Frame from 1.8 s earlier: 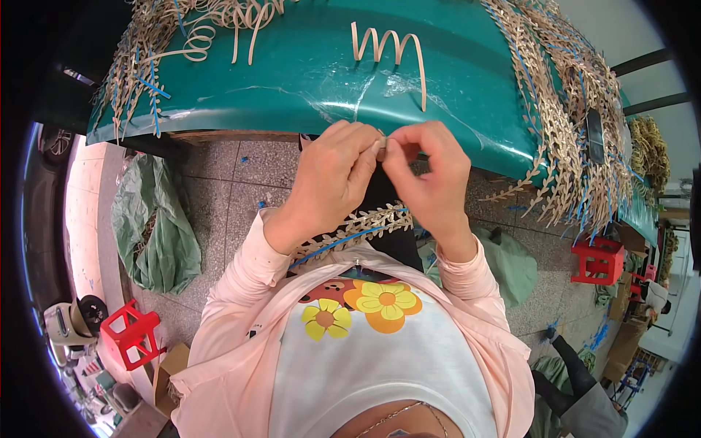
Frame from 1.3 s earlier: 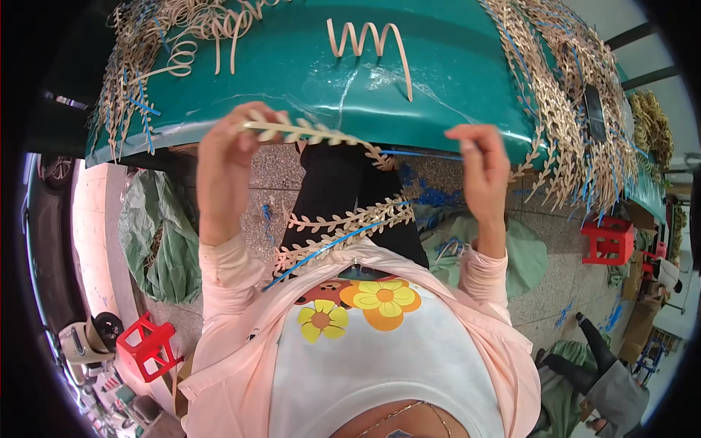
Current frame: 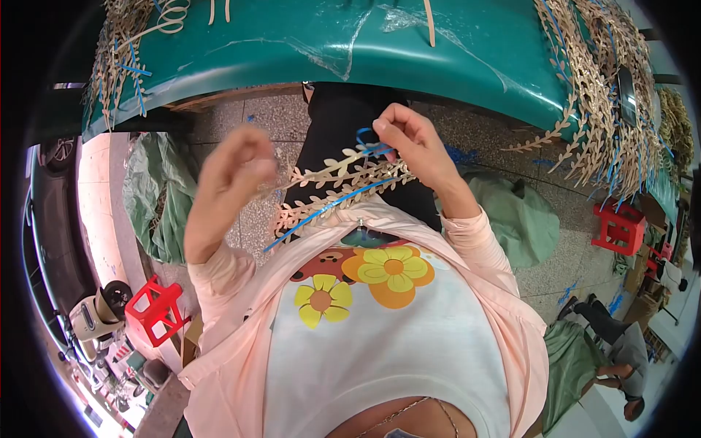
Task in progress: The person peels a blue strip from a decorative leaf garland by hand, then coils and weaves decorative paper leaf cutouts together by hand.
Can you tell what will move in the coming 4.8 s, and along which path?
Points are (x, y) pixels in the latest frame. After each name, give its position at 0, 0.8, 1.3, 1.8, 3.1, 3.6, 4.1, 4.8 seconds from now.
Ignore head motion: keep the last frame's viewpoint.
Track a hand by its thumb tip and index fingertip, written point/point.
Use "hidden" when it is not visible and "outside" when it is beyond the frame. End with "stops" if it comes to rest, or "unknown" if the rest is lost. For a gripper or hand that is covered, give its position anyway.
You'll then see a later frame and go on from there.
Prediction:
beige paper leaf garland: (329, 170) (366, 156) (298, 120) (300, 103) (350, 21) outside outside outside
blue backing strip: (369, 143) (470, 137) (481, 169) (507, 199) hidden hidden hidden hidden
beige spiral coil strip: (429, 22) (429, 22) (429, 22) (429, 22) (429, 22) outside outside outside
left hand: (266, 155)/(270, 157) (309, 173)/(317, 163) (147, 139)/(154, 134) (163, 120)/(175, 102) outside outside outside outside
right hand: (377, 127)/(382, 138) (513, 123)/(514, 127) (530, 208)/(529, 214) (514, 194)/(512, 187) (356, 49)/(371, 9) (384, 6)/(381, 7) (362, 16)/(355, 8) (367, 33)/outside

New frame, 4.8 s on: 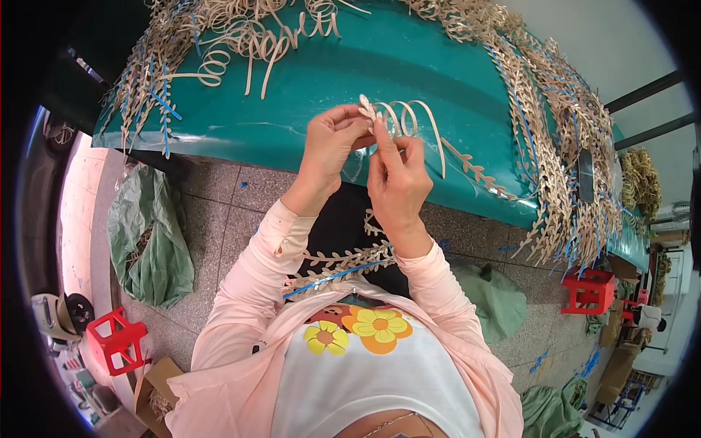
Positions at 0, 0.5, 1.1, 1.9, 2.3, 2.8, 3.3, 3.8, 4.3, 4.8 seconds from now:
beige paper leaf garland: (371, 118) (373, 117) (383, 125) (373, 120) (357, 121) (372, 150) (372, 180) (401, 180) (377, 168) (372, 241)
beige spiral coil strip: (407, 118) (410, 117) (419, 124) (412, 128) (406, 130) (417, 137) (399, 108) (398, 133) (399, 162) (402, 141)
left hand: (370, 117)/(372, 111) (372, 116)/(373, 110) (384, 123)/(387, 114) (373, 121)/(376, 115) (362, 121)/(367, 118) (364, 123)/(366, 120) (374, 127)/(382, 117) (369, 133)/(377, 128) (373, 131)/(380, 126) (372, 123)/(374, 119)
right hand: (382, 153)/(379, 121) (383, 151)/(380, 119) (399, 145)/(400, 117) (388, 147)/(385, 119) (370, 147)/(369, 118) (366, 174)/(389, 125) (379, 126)/(391, 102) (477, 129)/(475, 115) (398, 123)/(397, 118) (388, 198)/(377, 193)

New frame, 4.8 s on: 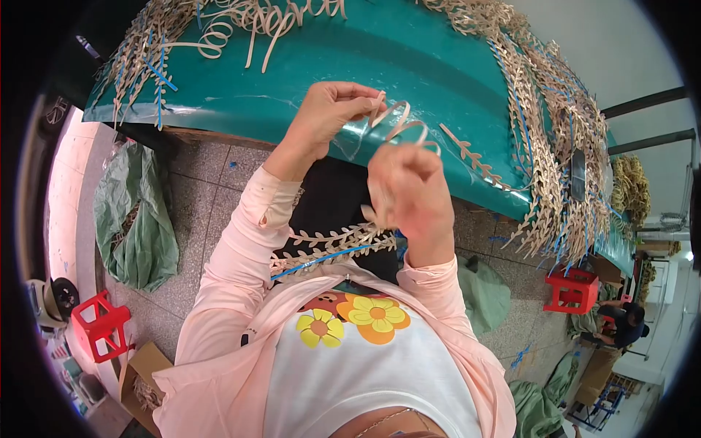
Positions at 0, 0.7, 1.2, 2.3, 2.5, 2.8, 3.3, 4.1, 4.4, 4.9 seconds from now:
beige paper leaf garland: (378, 214) (392, 149) (390, 146) (435, 221) (445, 232) (419, 194) (404, 177) (388, 170) stops
beige spiral coil strip: (403, 123) (402, 119) (401, 122) (440, 148) (450, 150) (456, 149) (448, 136) (432, 133) (434, 137) (426, 137)
left hand: (378, 100)/(380, 97) (395, 115)/(397, 112) (397, 111)/(402, 106) (404, 101)/(405, 102) (415, 107)/(415, 110) (436, 109)/(430, 115) (423, 92)/(422, 92) (406, 97)/(404, 96) (409, 103)/(407, 103) (399, 106)/(398, 106)
right hand: (397, 170)/(386, 165) (411, 103)/(405, 100) (416, 104)/(410, 98) (425, 132)/(440, 114) (435, 144)/(463, 123) (627, 227)/(627, 220) (629, 259)/(637, 279) (624, 238)/(625, 251) (606, 212)/(610, 212) (637, 274)/(650, 247)

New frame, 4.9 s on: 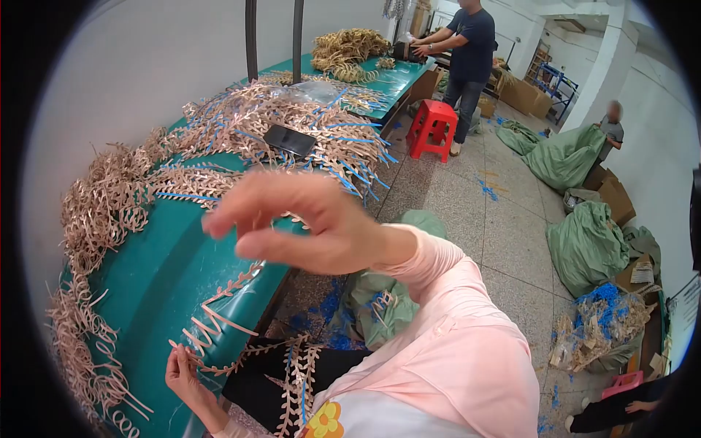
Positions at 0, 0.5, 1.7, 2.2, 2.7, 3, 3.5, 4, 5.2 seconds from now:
beige paper leaf garland: (228, 369) (218, 370) (196, 355) (194, 363) (197, 358) (196, 352) (203, 355) (200, 353) (225, 367)
beige spiral coil strip: (206, 330) (205, 332) (207, 322) (191, 334) (199, 333) (193, 332) (192, 320) (205, 320) (206, 316)
left hand: (178, 348)/(180, 344) (181, 349)/(186, 351) (180, 349)/(180, 344) (172, 352)/(177, 350) (182, 351)/(186, 350) (183, 354)/(185, 348) (184, 355)/(182, 349) (187, 353)/(190, 345) (193, 346)/(191, 340)

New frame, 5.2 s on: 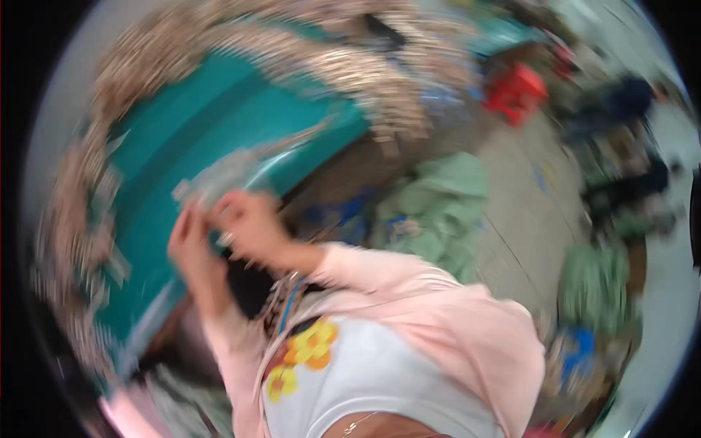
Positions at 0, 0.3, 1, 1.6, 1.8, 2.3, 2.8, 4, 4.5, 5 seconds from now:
beige paper leaf garland: (225, 239) (217, 230) (210, 232) (204, 239) (199, 247) (208, 272) (204, 275) (195, 242) (187, 229) (190, 228)
beige spiral coil strip: (225, 175) (213, 184) (210, 199) (203, 199) (180, 196) (201, 224) (204, 242) (192, 189) (193, 188) (206, 190)
left hand: (197, 207)/(197, 199) (191, 214)/(195, 209) (175, 213)/(184, 205) (184, 229)/(169, 208) (171, 235)/(152, 224) (182, 240)/(180, 226) (179, 243)/(176, 229) (167, 226)/(171, 218) (160, 222)/(164, 215) (164, 219)/(169, 212)
right hand: (215, 212)/(221, 217) (213, 221)/(217, 221) (214, 229)/(213, 225) (205, 231)/(201, 224) (217, 223)/(214, 222) (178, 225)/(166, 207) (172, 219)/(161, 207) (180, 216)/(185, 201) (201, 231)/(209, 231) (202, 234)/(202, 226)

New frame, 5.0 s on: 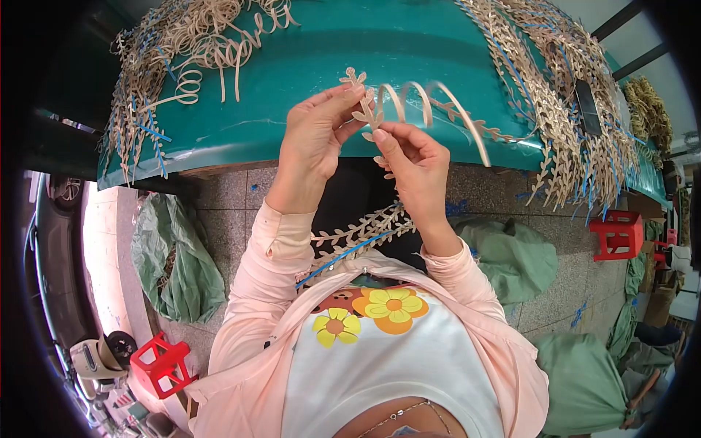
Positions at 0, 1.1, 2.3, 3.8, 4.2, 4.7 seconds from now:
beige paper leaf garland: (371, 118) (382, 133) (385, 119) (386, 124) (389, 125) (413, 125)
beige spiral coil strip: (418, 104) (416, 93) (398, 85) (422, 103) (427, 104) (441, 88)
left hand: (356, 88)/(358, 86) (377, 104)/(382, 105) (377, 102)/(380, 105) (369, 94)/(378, 93) (386, 103)/(395, 110) (396, 85)/(406, 93)
right hand: (382, 133)/(382, 127) (388, 120)/(386, 114) (386, 129)/(388, 117) (393, 139)/(393, 130) (397, 131)/(399, 124) (422, 142)/(421, 131)

